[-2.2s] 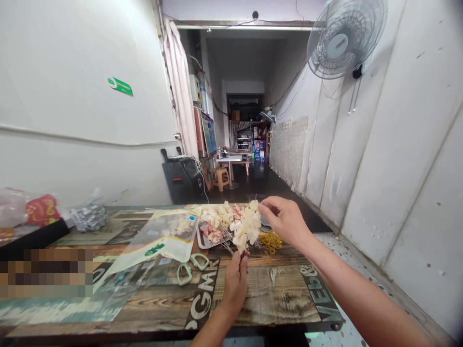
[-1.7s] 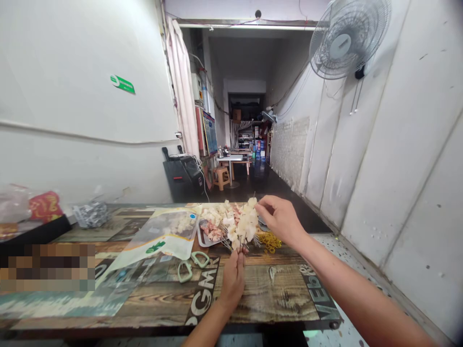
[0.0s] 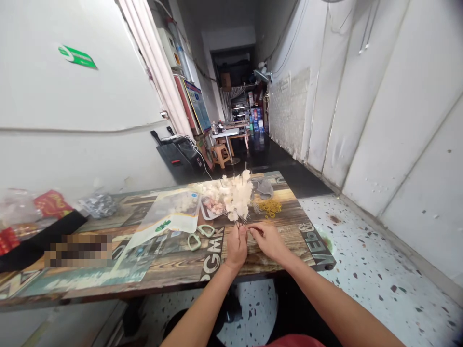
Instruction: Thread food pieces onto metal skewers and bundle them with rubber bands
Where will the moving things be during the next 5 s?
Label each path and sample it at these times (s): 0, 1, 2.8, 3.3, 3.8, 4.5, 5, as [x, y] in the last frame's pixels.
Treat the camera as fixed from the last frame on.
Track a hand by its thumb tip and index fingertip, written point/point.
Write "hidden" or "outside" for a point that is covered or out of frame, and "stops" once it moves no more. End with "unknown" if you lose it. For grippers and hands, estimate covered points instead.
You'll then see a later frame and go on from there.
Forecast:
bunch of skewers with white food pieces: [237, 200] [247, 196] [237, 196] [236, 198] [234, 198] [235, 197] [217, 196]
left hand: [243, 224]/[244, 234] [251, 224]/[254, 225] unknown
right hand: [251, 231]/[245, 231] [251, 217]/[248, 227] [251, 215]/[249, 222] [247, 221]/[242, 223] [245, 220]/[239, 221] [251, 219]/[245, 221] [268, 206]/[263, 212]

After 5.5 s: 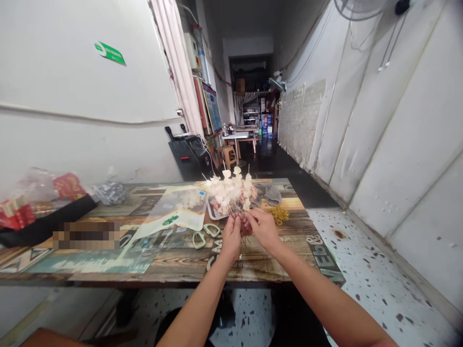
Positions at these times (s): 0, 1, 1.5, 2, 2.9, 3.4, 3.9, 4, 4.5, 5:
bunch of skewers with white food pieces: [233, 195] [237, 193] [240, 189] [245, 185] [251, 214] [258, 234] [254, 250] [250, 250] [240, 240] [232, 234]
left hand: [241, 216]/[242, 218] [249, 223]/[252, 224] [255, 223]/[255, 222] [245, 220]/[250, 211] [255, 187]/[259, 201] [270, 200]/[272, 203] [267, 200]/[268, 203] [266, 201]/[265, 210] [254, 199]/[255, 206] [255, 206]/[256, 214]
right hand: [246, 213]/[244, 224] [246, 220]/[244, 221] [248, 214]/[243, 220] [247, 200]/[245, 205] [258, 216]/[259, 238] [269, 186]/[266, 195] [267, 188]/[275, 203] [267, 188]/[275, 203] [275, 202]/[268, 199] [284, 225]/[282, 229]

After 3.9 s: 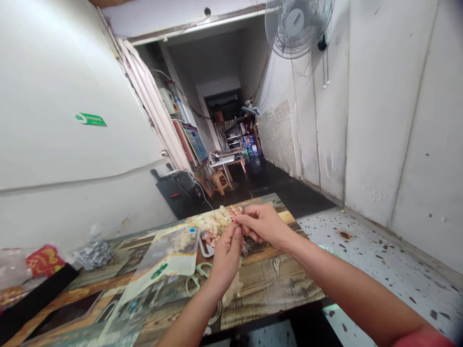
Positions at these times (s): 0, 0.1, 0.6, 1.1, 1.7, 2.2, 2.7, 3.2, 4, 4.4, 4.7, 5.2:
bunch of skewers with white food pieces: [234, 283] [230, 285] [222, 276] [214, 270] [211, 285] [207, 273] [198, 277] [191, 279] [208, 301] [196, 276] [181, 271] [209, 284]
yellow rubber band: hidden hidden hidden hidden [251, 237] [254, 244] [259, 233] [253, 233] [236, 237] [244, 227] [238, 220] [243, 225]
left hand: [241, 226]/[246, 228] [241, 228]/[244, 236] [230, 228]/[233, 235] [234, 235]/[238, 241] [247, 234]/[252, 240] [251, 242]/[256, 251] [248, 242]/[252, 250] [243, 244]/[245, 255] [234, 231]/[235, 235] [231, 224]/[232, 229] [232, 229]/[232, 238] [227, 224]/[231, 227]
right hand: [237, 215]/[247, 228] [236, 216]/[246, 229] [254, 224]/[249, 223] [276, 243]/[275, 247] [255, 237]/[257, 241] [250, 250]/[258, 266] [265, 242]/[268, 223] [260, 253]/[258, 228] [252, 264]/[256, 275] [271, 212]/[253, 217] [258, 195]/[238, 216] [261, 219]/[257, 233]

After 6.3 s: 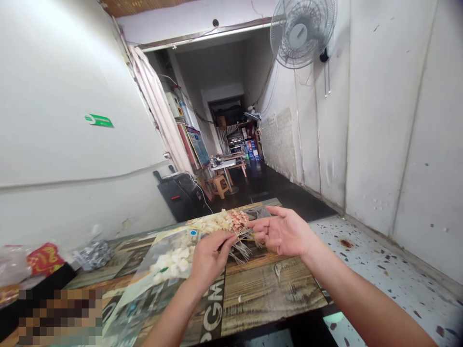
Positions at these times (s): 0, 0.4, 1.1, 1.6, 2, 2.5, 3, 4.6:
bunch of skewers with white food pieces: [178, 262] [204, 267] [172, 270] [176, 266] [194, 273] [218, 225] [223, 226] [222, 224]
yellow rubber band: [245, 229] [237, 235] [240, 232] [238, 236] [254, 278] hidden hidden hidden
left hand: [235, 239]/[237, 242] [232, 237]/[237, 230] [229, 243]/[232, 241] [232, 245]/[242, 238] [251, 279]/[256, 287] [231, 286]/[242, 272] [211, 306]/[217, 296] [169, 273]/[171, 276]
right hand: [263, 211]/[251, 225] [242, 262]/[234, 241] [261, 212]/[248, 215] [248, 240]/[245, 240] [258, 282]/[264, 295] [246, 241]/[249, 253] [240, 242]/[249, 247] [177, 255]/[179, 256]

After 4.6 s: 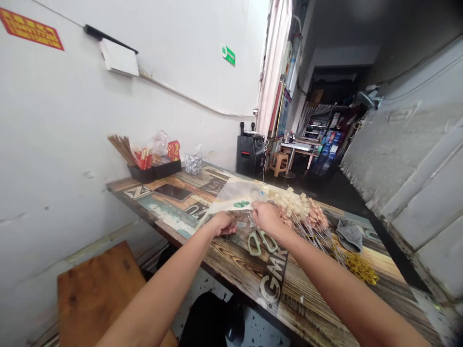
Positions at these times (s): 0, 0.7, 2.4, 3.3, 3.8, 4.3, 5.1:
bunch of skewers with white food pieces: hidden [242, 206] hidden [281, 213] [356, 223] [333, 225] [321, 224]
clear plastic bag with green logo: [239, 202] [234, 213] [239, 210] [235, 217] stops
left hand: [238, 217]/[239, 220] [231, 227]/[232, 227] unknown
right hand: [256, 210]/[255, 210] [240, 239]/[238, 240] [249, 231]/[244, 216] [285, 259]/[269, 255] [361, 266]/[346, 278] [335, 260]/[332, 270] [325, 263]/[321, 268]

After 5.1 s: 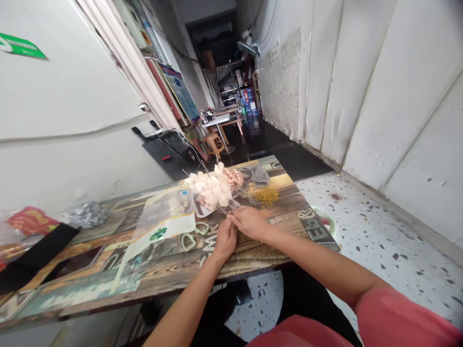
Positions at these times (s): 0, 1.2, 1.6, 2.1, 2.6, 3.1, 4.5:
bunch of skewers with white food pieces: [213, 191] [255, 230] [235, 284] [224, 293] [195, 288] [190, 275] [194, 262]
yellow rubber band: hidden hidden hidden hidden hidden [267, 201] [225, 211]
left hand: [236, 220]/[240, 223] [206, 264]/[217, 289] [194, 232]/[210, 218] [201, 229]/[209, 233] [206, 227]/[211, 236] [233, 215]/[233, 230] [224, 207]/[226, 219]
right hand: [227, 216]/[232, 220] [227, 265]/[230, 271] [192, 249]/[207, 269] [207, 251]/[209, 260] [274, 209]/[273, 212] [265, 198]/[268, 204] [227, 210]/[229, 216]

